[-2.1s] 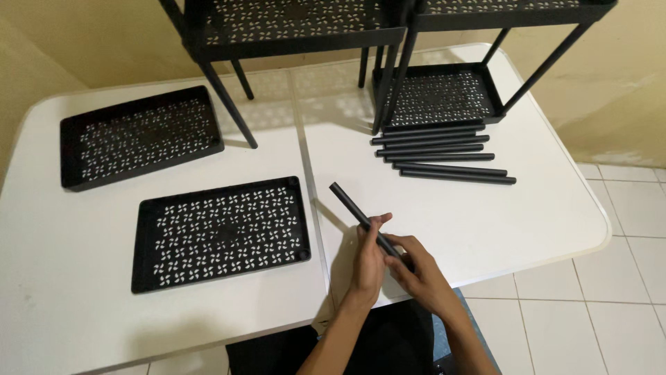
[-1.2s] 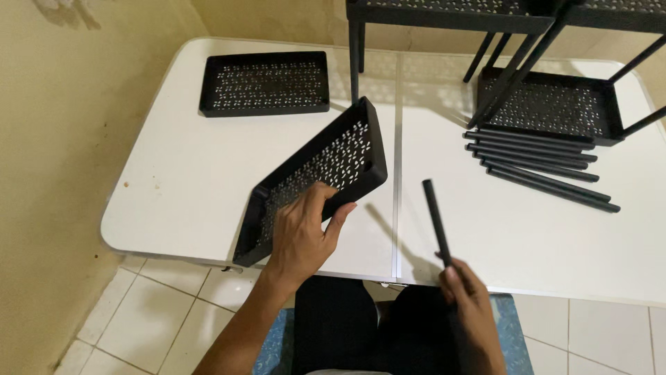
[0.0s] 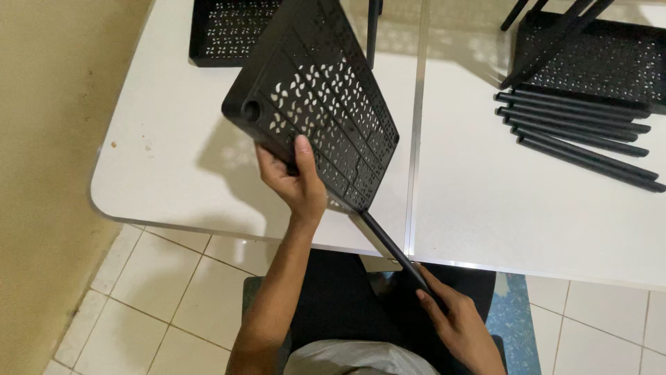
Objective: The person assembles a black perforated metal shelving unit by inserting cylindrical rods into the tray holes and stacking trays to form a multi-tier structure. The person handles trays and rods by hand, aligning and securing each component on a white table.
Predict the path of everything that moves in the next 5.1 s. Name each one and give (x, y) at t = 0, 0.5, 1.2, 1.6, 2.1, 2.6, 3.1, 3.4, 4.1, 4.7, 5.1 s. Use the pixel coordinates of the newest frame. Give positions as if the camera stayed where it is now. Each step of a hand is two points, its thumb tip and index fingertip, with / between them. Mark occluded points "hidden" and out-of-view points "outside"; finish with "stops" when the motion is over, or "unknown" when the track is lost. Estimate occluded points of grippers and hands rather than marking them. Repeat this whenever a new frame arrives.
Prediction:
black perforated tray: (317, 104) (359, 91) (372, 92) (369, 96) (374, 98) (391, 98) (391, 105) (404, 111) (400, 115) (343, 137) (331, 166)
black cylindrical rod: (401, 257) (396, 247) (382, 247) (381, 252) (395, 257) (389, 249) (398, 261) (406, 267) (412, 285) (436, 241) (436, 225)
left hand: (301, 141)/(283, 128) (361, 180)/(359, 181) (359, 179)/(360, 185) (357, 181)/(359, 188) (362, 185)/(357, 192) (368, 187)/(362, 200) (369, 192)/(366, 193) (342, 195)/(361, 194) (366, 201)/(365, 186) (338, 185)/(342, 180) (378, 222)/(374, 219)
right hand: (416, 292)/(421, 266) (410, 273)/(411, 245) (392, 274)/(392, 237) (390, 277)/(389, 243) (404, 290)/(407, 255) (380, 251)/(371, 211) (387, 258)/(377, 224) (390, 250)/(377, 227) (393, 255)/(386, 239) (422, 235)/(424, 206) (420, 220)/(426, 187)

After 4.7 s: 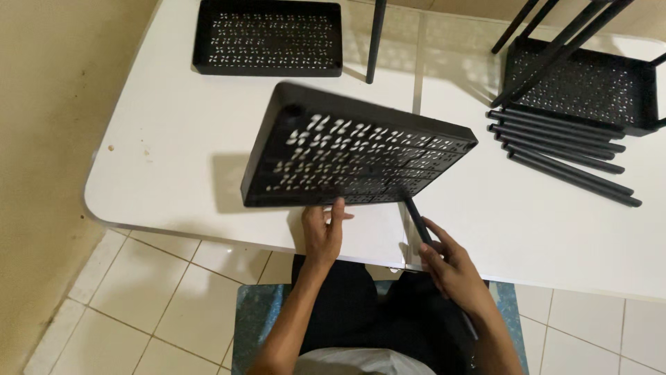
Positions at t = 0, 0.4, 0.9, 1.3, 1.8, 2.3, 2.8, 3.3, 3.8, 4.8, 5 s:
black perforated tray: (349, 151) (334, 179) (313, 191) (314, 193) (313, 190) (311, 194) (314, 199) stops
black cylindrical rod: (435, 255) (434, 239) (421, 248) (415, 254) (415, 254) (418, 255) (433, 255) (430, 257) (427, 254) (421, 261) (421, 261)
black cylindrical rod: (574, 180) (574, 180) (574, 180) (574, 180) (574, 180) (574, 180) (574, 180) (555, 211) (489, 237) (460, 258) (458, 258)
left hand: (342, 198)/(345, 193) (384, 234)/(379, 231) (441, 168)/(419, 142) (435, 175)/(413, 155) (437, 176)/(414, 155) (434, 173)/(413, 157) (442, 175)/(417, 150) (437, 172)/(415, 159) (450, 145)/(423, 134) (439, 156)/(397, 189) (440, 156)/(396, 188)
right hand: (422, 249)/(422, 220) (419, 234)/(425, 203) (429, 278)/(433, 261) (420, 278)/(424, 277) (421, 276)/(424, 275) (428, 286)/(416, 284) (530, 215)/(534, 206) (522, 200)/(525, 189) (474, 228)/(477, 214) (455, 227)/(425, 217) (450, 225)/(421, 214)

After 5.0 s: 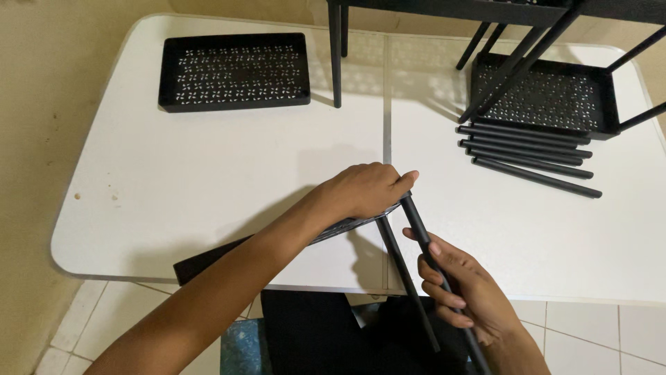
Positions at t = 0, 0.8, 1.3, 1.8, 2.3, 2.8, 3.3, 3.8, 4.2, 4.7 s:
black perforated tray: (298, 231) (296, 232) (294, 238) (340, 158) (360, 153) (326, 180) (349, 162) (363, 160) (361, 161) (372, 168)
black cylindrical rod: (408, 283) (406, 283) (407, 295) (460, 191) (456, 209) (439, 210) (424, 172) (424, 174) (441, 162) (448, 185)
black cylindrical rod: (443, 279) (438, 279) (447, 294) (447, 251) (511, 211) (485, 184) (457, 137) (430, 136) (445, 112) (461, 138)
black cylindrical rod: (537, 177) (537, 177) (537, 177) (537, 177) (537, 177) (553, 190) (502, 295) (358, 292) (363, 295) (365, 314)
left hand: (417, 176)/(377, 210) (415, 178)/(376, 211) (428, 209)/(382, 230) (436, 178)/(389, 167) (359, 170)/(340, 152) (277, 244)/(265, 208) (307, 253)/(301, 241) (309, 259)/(322, 221) (342, 247)/(335, 254) (331, 254)/(323, 263)
right hand: (434, 245)/(405, 235) (430, 250)/(398, 248) (417, 233)/(402, 240) (438, 269)/(429, 252) (506, 216)/(490, 196) (519, 191)/(521, 178) (502, 302)/(495, 284) (350, 297)/(347, 275) (357, 300)/(356, 276) (354, 306)/(343, 298)

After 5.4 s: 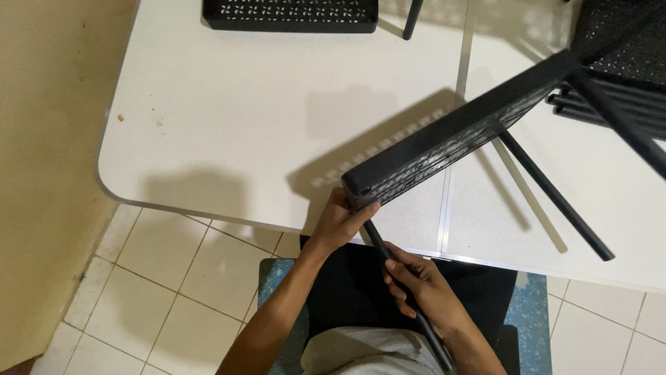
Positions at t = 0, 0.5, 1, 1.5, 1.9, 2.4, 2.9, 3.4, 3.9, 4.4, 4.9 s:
black perforated tray: (460, 130) (468, 141) (463, 140) (457, 136) (451, 129) (352, 131) (325, 136) (358, 129) (353, 141) (328, 146) (320, 109)
black cylindrical rod: (556, 195) (559, 191) (559, 188) (547, 179) (564, 171) (485, 140) (447, 99) (472, 86) (465, 123) (405, 124) (377, 83)
black cylindrical rod: (622, 125) (631, 139) (625, 132) (630, 141) (647, 139) (532, 102) (470, 47) (492, 22) (501, 28) (482, 35) (481, 29)
black cylindrical rod: (406, 292) (419, 292) (423, 287) (425, 285) (423, 277) (373, 273) (392, 258) (434, 255) (405, 296) hidden hidden
black cylindrical rod: (609, 122) (609, 122) (609, 122) (609, 122) (609, 122) (609, 122) (627, 119) (616, 152) (491, 242) (453, 256) (473, 258)
left hand: (379, 205)/(370, 215) (357, 209)/(378, 186) (338, 180)/(376, 196) (331, 184)/(376, 184) (386, 207)/(381, 200) (316, 205)/(306, 190) (318, 224)/(306, 212) (345, 280)/(326, 204) (280, 295)/(346, 173) (289, 264)/(380, 168) (322, 237)/(414, 187)
right hand: (389, 261)/(375, 259) (422, 301)/(411, 273) (425, 295)/(407, 266) (424, 286)/(407, 259) (417, 286)/(414, 243) (569, 225)/(557, 218) (579, 123)/(596, 96) (572, 160)/(574, 145) (450, 259)/(432, 227) (398, 272)/(368, 234) (418, 271)/(375, 227)

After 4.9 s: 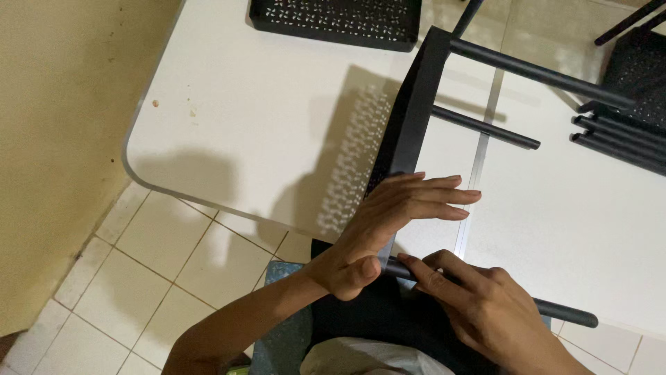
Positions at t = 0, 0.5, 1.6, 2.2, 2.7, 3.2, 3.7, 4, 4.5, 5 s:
black perforated tray: (408, 141) (413, 157) (402, 114) (393, 112) (462, 152) (457, 174) (477, 178) (449, 157) (412, 155) (408, 115)
black cylindrical rod: (485, 128) (503, 153) (622, 46) (640, 41) outside outside outside outside (632, 184) (540, 227)
black cylindrical rod: (541, 75) (548, 72) (652, 25) (557, 215) (617, 244) (587, 270) (589, 282) (570, 295) (508, 277) (472, 239)
black cylindrical rod: hidden hidden (456, 242) (475, 173) (569, 238) (557, 233) (590, 252) (552, 212) (551, 33) outside
black cylindrical rod: (489, 293) (493, 297) (450, 301) (442, 252) (524, 343) (503, 336) (534, 360) (523, 242) (513, 146) (509, 86)
left hand: (380, 265)/(462, 221) (382, 277)/(454, 226) (365, 240)/(364, 206) (382, 243)/(372, 202) (304, 241)/(400, 72) (416, 319)/(617, 129) (526, 374)/(607, 137) (492, 227)/(476, 133) (417, 252)/(406, 202) (418, 233)/(401, 199)
right hand: (438, 301)/(400, 251) (434, 294)/(400, 255) (473, 320)/(465, 284) (464, 259)/(475, 225) outside outside outside outside (603, 256)/(593, 274) outside

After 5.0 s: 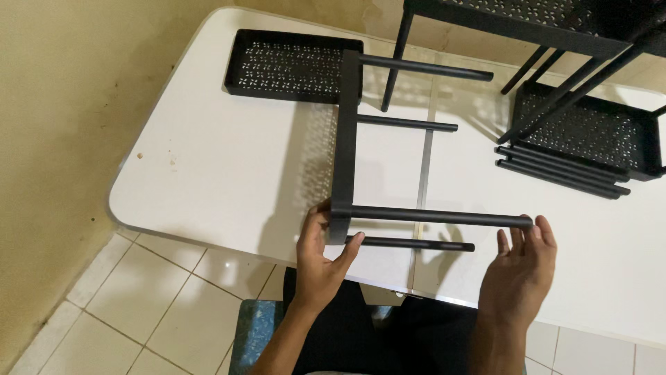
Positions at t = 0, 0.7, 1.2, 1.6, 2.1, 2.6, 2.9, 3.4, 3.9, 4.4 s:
black perforated tray: (344, 146) (340, 142) (343, 147) (346, 148) (362, 142) (498, 141) (571, 152) (579, 174) (557, 170) (499, 139)
black cylindrical rod: (442, 217) (431, 221) (423, 235) (421, 237) (421, 249) hidden hidden hidden hidden hidden
black cylindrical rod: (411, 244) (405, 239) (399, 249) (409, 255) (375, 265) (438, 278) (472, 286) (523, 297) (539, 287) (538, 239)
black cylindrical rod: (427, 68) (422, 67) (425, 79) (436, 78) (462, 90) hidden hidden hidden hidden hidden
black cylindrical rod: (406, 123) (403, 118) (404, 126) (414, 125) (424, 142) (433, 138) (437, 136) (443, 133) (402, 148) (361, 189)
left hand: (363, 237)/(348, 211) (337, 213)/(340, 212) (330, 165)/(317, 199) (329, 192)/(337, 173) (363, 185)/(358, 199) (617, 300)/(619, 234) (655, 258)/outside (450, 146)/(434, 108) (410, 157)/(409, 156) (377, 203)/(372, 196)
right hand: (542, 234)/(541, 215) (513, 219)/(506, 213) (465, 251)/(463, 241) (453, 243)/(453, 235) (446, 269)/(446, 253) (535, 249)/(529, 228) (573, 241)/(564, 222) (590, 240)/(576, 220) (580, 220)/(567, 201) (555, 197)/(532, 179)

